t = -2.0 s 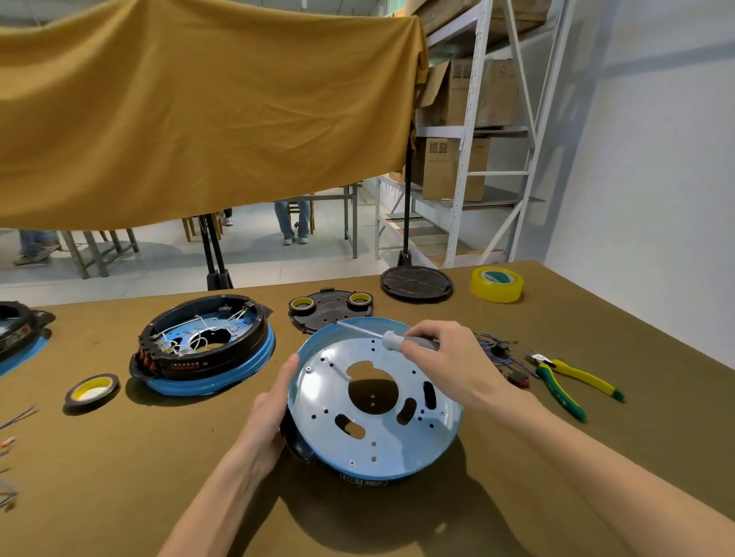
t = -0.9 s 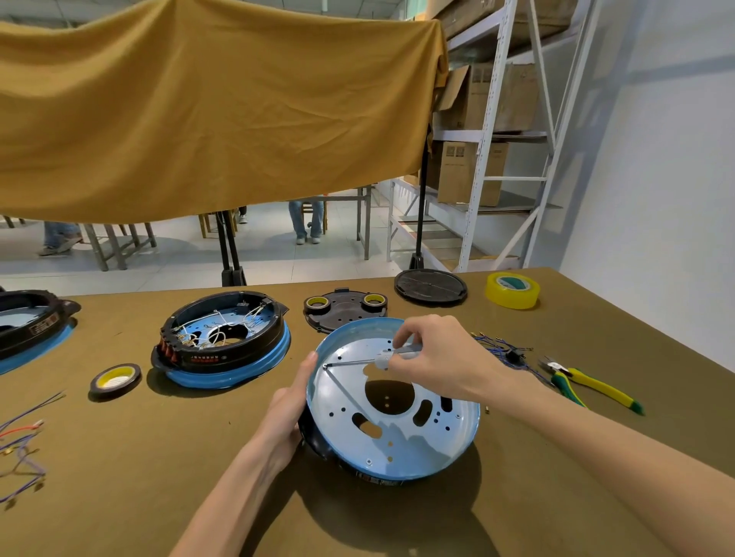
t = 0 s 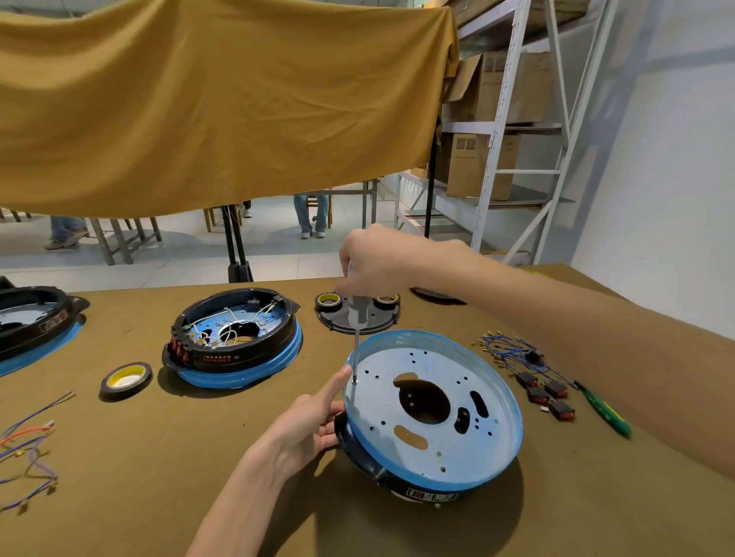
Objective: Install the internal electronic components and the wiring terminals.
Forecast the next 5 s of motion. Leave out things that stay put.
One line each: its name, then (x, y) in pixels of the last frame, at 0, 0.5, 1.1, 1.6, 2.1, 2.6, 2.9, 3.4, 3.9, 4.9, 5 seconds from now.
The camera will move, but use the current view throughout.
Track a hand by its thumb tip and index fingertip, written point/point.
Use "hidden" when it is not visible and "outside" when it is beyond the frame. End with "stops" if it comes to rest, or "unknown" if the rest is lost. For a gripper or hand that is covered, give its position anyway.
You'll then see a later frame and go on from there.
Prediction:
round blue and black appliance base: (430, 413) (431, 414) (431, 417) (433, 417) (434, 418) (435, 418) (435, 418) (436, 416) (436, 416) (456, 420) (458, 420)
gray and white screwdriver: (358, 318) (364, 320) (363, 323) (367, 322) (367, 327) (369, 327) (370, 327) (373, 325) (371, 320) (393, 323) (392, 322)
left hand: (356, 368)/(356, 400) (353, 365)/(363, 395) (357, 366)/(359, 400) (358, 367)/(359, 399) (359, 370)/(360, 401) (360, 372)/(362, 409) (359, 374)/(362, 410) (358, 370)/(359, 418) (351, 370)/(361, 409) (359, 382)/(373, 425) (359, 383)/(374, 425)
right hand: (341, 281)/(358, 281) (347, 288)/(370, 286) (345, 297)/(343, 266) (354, 288)/(353, 258) (340, 289)/(355, 271) (348, 292)/(349, 265) (349, 293)/(355, 267) (354, 293)/(356, 264) (365, 298)/(351, 257) (381, 304)/(372, 254) (379, 299)/(372, 254)

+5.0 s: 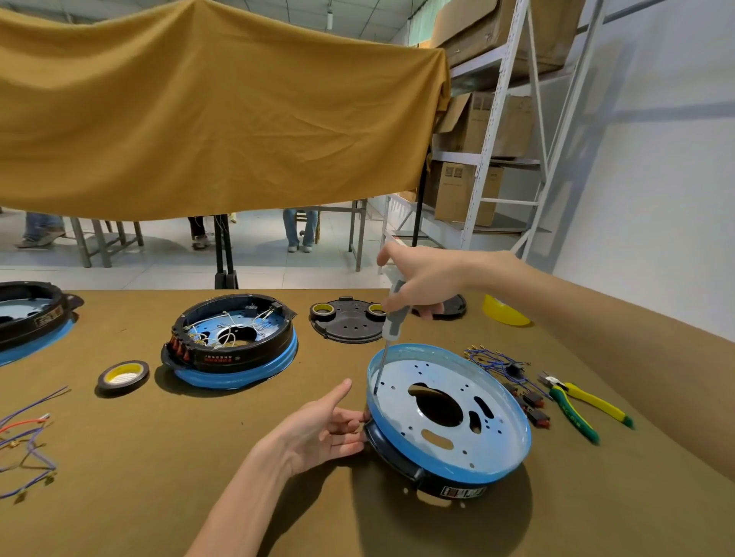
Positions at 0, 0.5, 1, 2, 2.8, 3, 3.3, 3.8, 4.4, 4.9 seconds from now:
gray and white screwdriver: (392, 327) (388, 329) (386, 332) (388, 333) (386, 332) (384, 333) (382, 329) (387, 340) (376, 345) (381, 347)
left hand: (357, 384)/(369, 425) (355, 385)/(367, 425) (355, 386)/(366, 423) (355, 391)/(366, 424) (356, 395)/(365, 424) (357, 396)/(365, 423) (361, 401)/(366, 424) (355, 412)/(361, 427) (359, 413)/(363, 432) (361, 388)/(365, 435)
right hand: (381, 306)/(375, 266) (374, 309)/(366, 269) (376, 313)/(363, 274) (380, 312)/(371, 276) (378, 308)/(370, 278) (378, 317)/(367, 283) (377, 312)/(365, 280) (367, 312)/(356, 279) (364, 326)/(347, 288) (377, 334)/(376, 320)

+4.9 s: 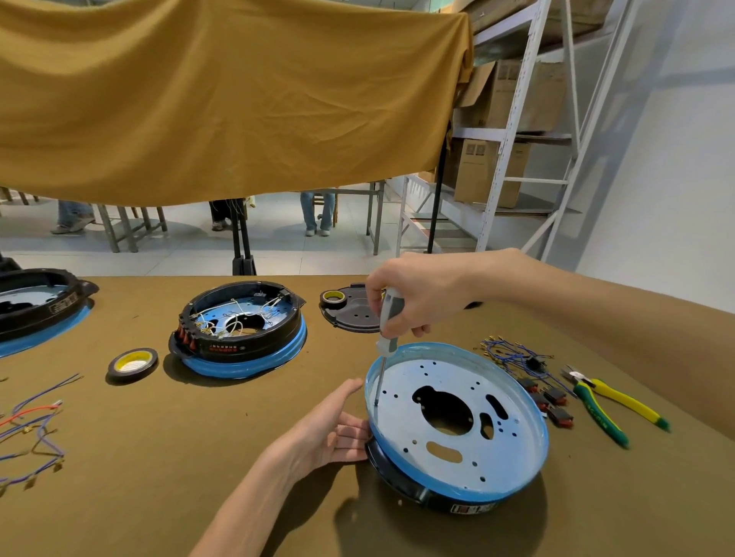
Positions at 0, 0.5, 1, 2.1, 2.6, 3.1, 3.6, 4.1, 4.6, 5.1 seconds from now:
round blue and black appliance base: (456, 426) (455, 427) (455, 427) (456, 428) (455, 428) (396, 348) (408, 374) (408, 393) stops
gray and white screwdriver: (386, 342) (392, 340) (397, 339) (392, 338) (404, 343) (499, 301) (501, 405) (510, 410) (521, 416) (521, 416)
left hand: (367, 382)/(371, 430) (375, 379)/(372, 429) (373, 379)/(373, 429) (373, 379)/(372, 428) (377, 382)/(374, 428) (371, 328)/(351, 301) (409, 438)/(413, 367) (417, 445)/(399, 391) (411, 440)/(390, 418) (415, 420)/(395, 417)
right hand: (382, 328)/(381, 312) (391, 323)/(383, 308) (388, 327)/(387, 309) (381, 327)/(388, 316) (386, 335)/(401, 321) (492, 317)/(498, 311) (484, 408)/(499, 398) (479, 375)/(478, 366) (413, 434)/(422, 425) (442, 372)/(440, 370)

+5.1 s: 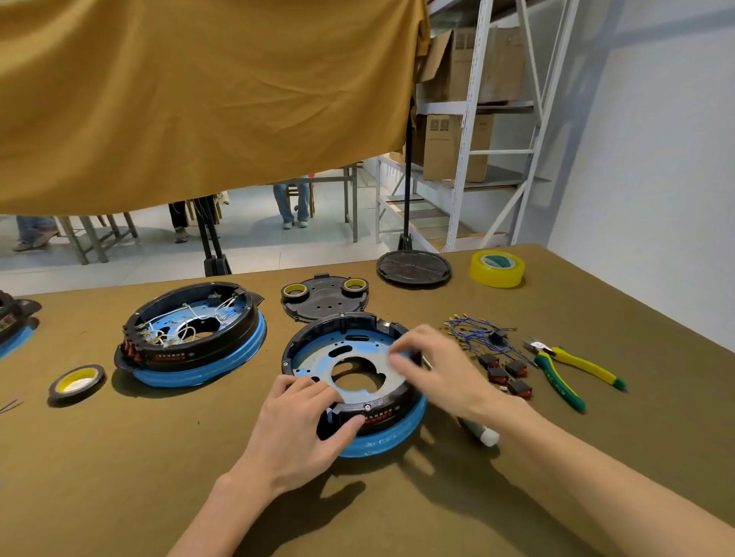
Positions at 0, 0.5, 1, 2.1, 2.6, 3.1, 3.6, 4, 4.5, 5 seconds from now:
round blue and black appliance base: (354, 384) (354, 382) (348, 386) (342, 390) stops
left hand: (362, 412)/(347, 410) (399, 402)/(393, 388) (400, 408)/(401, 388) (409, 396)/(414, 361) (410, 408)/(410, 370) (410, 408)/(410, 372) (410, 409)/(409, 373) (410, 407)/(408, 372) (410, 407)/(408, 371) (411, 405)/(414, 355)
right hand: (390, 359)/(389, 357) (479, 377)/(480, 382) (426, 337)/(419, 343) (489, 377)/(491, 377) (412, 370)/(408, 371) (408, 371)/(405, 374) (408, 378)/(404, 374) (408, 377)/(402, 373) (409, 377)/(402, 370) (411, 376)/(406, 368)

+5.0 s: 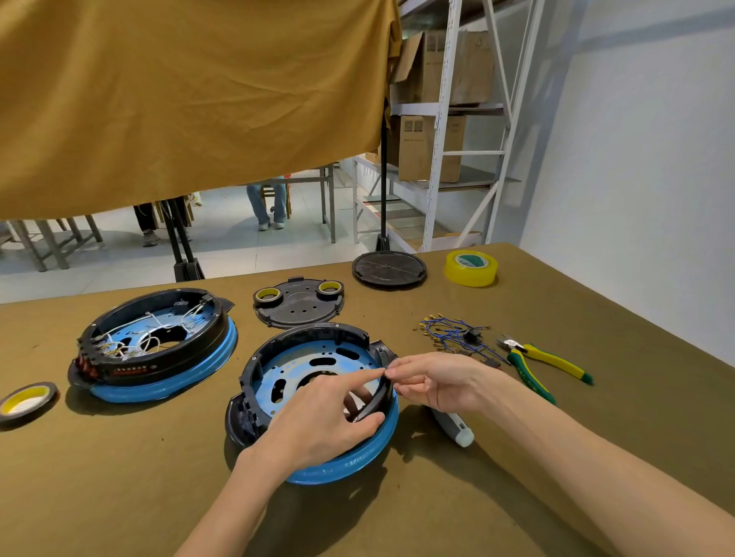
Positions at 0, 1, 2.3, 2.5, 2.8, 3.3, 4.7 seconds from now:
round blue and black appliance base: (315, 401) (313, 399) (313, 400) (313, 400) (305, 399) (315, 383) (315, 391)
left hand: (386, 410)/(388, 359) (384, 404)/(380, 367) (384, 407)/(381, 363) (385, 407)/(383, 361) (378, 404)/(384, 365) (369, 374)/(368, 345) (254, 369)/(264, 375)
right hand: (386, 380)/(381, 372) (387, 370)/(377, 366) (382, 371)/(382, 371) (383, 379)/(383, 376) (390, 372)/(390, 370) (376, 350)/(376, 372) (460, 368)/(458, 365)

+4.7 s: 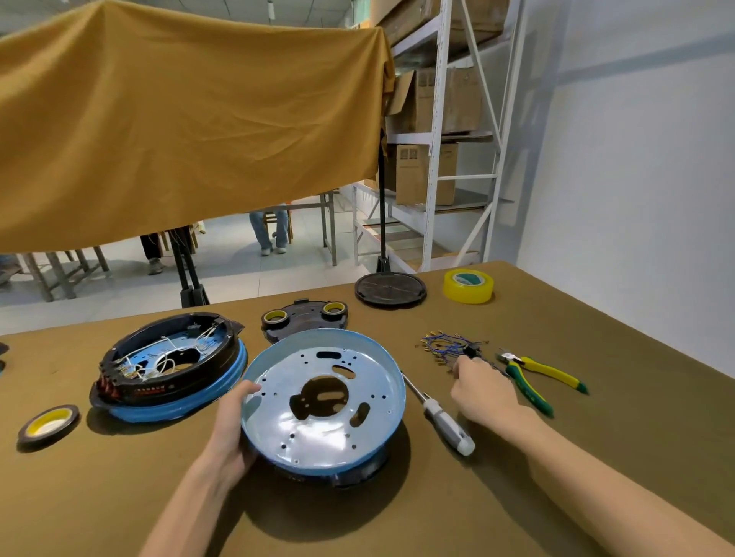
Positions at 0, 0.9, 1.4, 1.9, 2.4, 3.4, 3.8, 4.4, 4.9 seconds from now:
round blue and black appliance base: (324, 405) (350, 410) (370, 420) (376, 420) (376, 420) (356, 397) stops
gray and white screwdriver: (434, 410) (434, 410) (434, 410) (434, 410) (434, 410) (434, 410) (434, 410) (450, 441) (438, 345)
small silver screw: hidden (421, 339) (306, 374) (300, 382) hidden hidden hidden hidden hidden
left hand: (267, 385)/(276, 391) (280, 376)/(289, 379) (295, 376)/(315, 395) (294, 379)/(317, 403) (297, 382)/(317, 403) (297, 401)/(288, 419) (298, 405)/(298, 441) (292, 391)/(294, 431) (298, 402)/(295, 435)
right hand: (460, 380)/(459, 377) (431, 340)/(428, 344) (314, 358)/(314, 354) (304, 365)/(298, 364) (304, 378)/(300, 381) (403, 374)/(395, 346) (448, 363)/(441, 358) (443, 429)/(465, 433) (453, 336)/(463, 346)

